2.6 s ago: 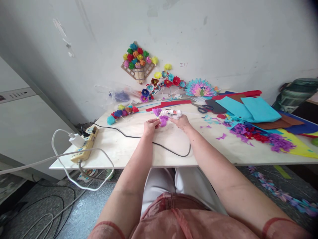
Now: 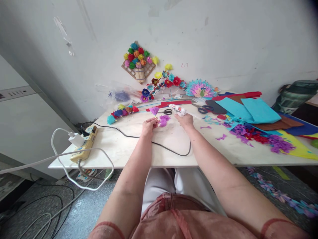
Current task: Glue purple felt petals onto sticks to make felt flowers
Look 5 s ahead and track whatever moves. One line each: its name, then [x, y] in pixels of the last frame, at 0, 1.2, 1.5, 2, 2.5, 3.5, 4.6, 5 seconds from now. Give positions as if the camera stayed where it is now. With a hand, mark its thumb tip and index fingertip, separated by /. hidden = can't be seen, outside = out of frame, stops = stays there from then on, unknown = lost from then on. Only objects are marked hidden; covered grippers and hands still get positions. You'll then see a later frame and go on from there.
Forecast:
purple felt flower on a stick: [154, 110] [155, 110] [155, 110] [155, 110] [154, 109] [154, 109] [147, 108] [150, 108]
white hot glue gun: [179, 110] [172, 127] stops
purple felt petal: [164, 118] [164, 118] [164, 118] [164, 119] [163, 117] [161, 116] [153, 113] [155, 114]
left hand: [159, 118]/[157, 119] [158, 118]/[157, 118] [158, 118]/[158, 118] [159, 118]/[158, 118] [159, 117]/[157, 118] [159, 117]/[157, 118] [153, 115]/[152, 115] [154, 116]/[153, 116]
right hand: [175, 115]/[177, 114] [168, 118]/[167, 121] [166, 119]/[167, 119] [166, 116]/[166, 118] [165, 114]/[165, 116] [165, 116]/[162, 112] [177, 110]/[175, 110] [164, 118]/[164, 120]

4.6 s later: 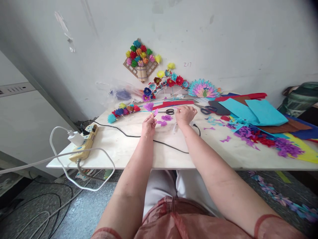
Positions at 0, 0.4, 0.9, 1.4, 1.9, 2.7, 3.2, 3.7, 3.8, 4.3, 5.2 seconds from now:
purple felt flower on a stick: [149, 107] [151, 108] [157, 108] [162, 110] [164, 112] stops
purple felt petal: [155, 113] [157, 114] [162, 115] [165, 116] [167, 115] [168, 115] [167, 114] [167, 113] [167, 114] hidden hidden
left hand: [155, 114]/[153, 114] [156, 116]/[155, 115] [160, 118]/[159, 116] [162, 120]/[162, 119] [164, 121]/[164, 120] [165, 122]/[165, 122] [165, 122]/[165, 122] [165, 122]/[165, 123] [165, 122]/[165, 122] [165, 122]/[164, 121] [167, 120]/[165, 120]
right hand: [179, 110]/[177, 110] [166, 118]/[165, 120] [165, 117]/[163, 111] [166, 118]/[167, 117] [168, 115]/[169, 115] [168, 114]/[169, 113] [169, 112]/[170, 108] [169, 110]/[170, 109] [169, 110]/[171, 109] [170, 114]/[170, 116] [169, 115]/[168, 116]

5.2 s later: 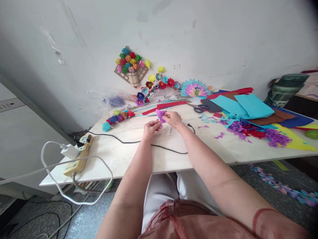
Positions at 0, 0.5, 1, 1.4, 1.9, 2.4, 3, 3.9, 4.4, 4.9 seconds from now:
left hand: [162, 122]/[161, 123] [161, 123]/[160, 122] [159, 122]/[158, 121] [157, 122]/[157, 121] [160, 122]/[159, 121] [162, 123]/[161, 123] [163, 124]/[161, 124] [161, 124]/[161, 124] [158, 121]/[157, 121] [155, 121]/[155, 121]
right hand: [163, 117]/[163, 118] [164, 117]/[163, 118] [164, 117]/[163, 118] [163, 117]/[162, 119] [163, 114]/[164, 118] [160, 116]/[161, 119] [162, 116]/[163, 119] [164, 114]/[165, 118] [170, 110]/[167, 114] [167, 113]/[168, 118]

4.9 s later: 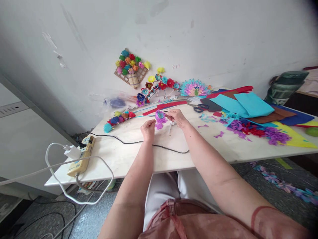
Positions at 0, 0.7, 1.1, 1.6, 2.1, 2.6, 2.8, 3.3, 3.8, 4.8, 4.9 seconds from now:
left hand: [155, 121]/[155, 121] [156, 121]/[155, 121] [156, 122]/[156, 121] [158, 121]/[157, 121] [159, 123]/[159, 122] [161, 124]/[160, 124] [162, 125]/[161, 125] [163, 125]/[162, 125] [163, 125]/[162, 125] [160, 124]/[159, 124] [159, 123]/[159, 123]
right hand: [166, 113]/[168, 118] [166, 115]/[168, 118] [166, 114]/[168, 118] [167, 112]/[166, 116] [161, 116]/[163, 119] [161, 118]/[161, 120] [161, 118]/[161, 120] [161, 119]/[161, 119] [161, 119]/[161, 120] [164, 117]/[164, 120] [164, 118]/[164, 122]

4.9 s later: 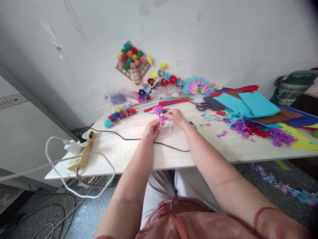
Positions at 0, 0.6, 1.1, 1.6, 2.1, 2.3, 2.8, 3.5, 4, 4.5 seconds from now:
purple felt flower on a stick: [158, 110] [153, 108] [153, 109] [151, 112] [150, 113] [150, 113] [156, 110] [155, 111] stops
white hot glue gun: [172, 127] [172, 127] [172, 127] [172, 127] [172, 127] [172, 127] [172, 127] [178, 120] [177, 118] [177, 104]
left hand: [160, 120]/[160, 120] [157, 118]/[157, 117] [157, 117]/[156, 115] [158, 117]/[156, 118] [157, 117]/[156, 117] [157, 117]/[157, 116] [159, 118]/[158, 118] [158, 117]/[156, 118] stops
right hand: [165, 115]/[166, 119] [157, 123]/[157, 124] [159, 123]/[158, 123] [158, 125]/[158, 125] [159, 124]/[158, 125] [159, 124]/[158, 125] [156, 124]/[158, 123] [181, 117]/[182, 115] [181, 122]/[181, 116] [174, 111]/[176, 113]

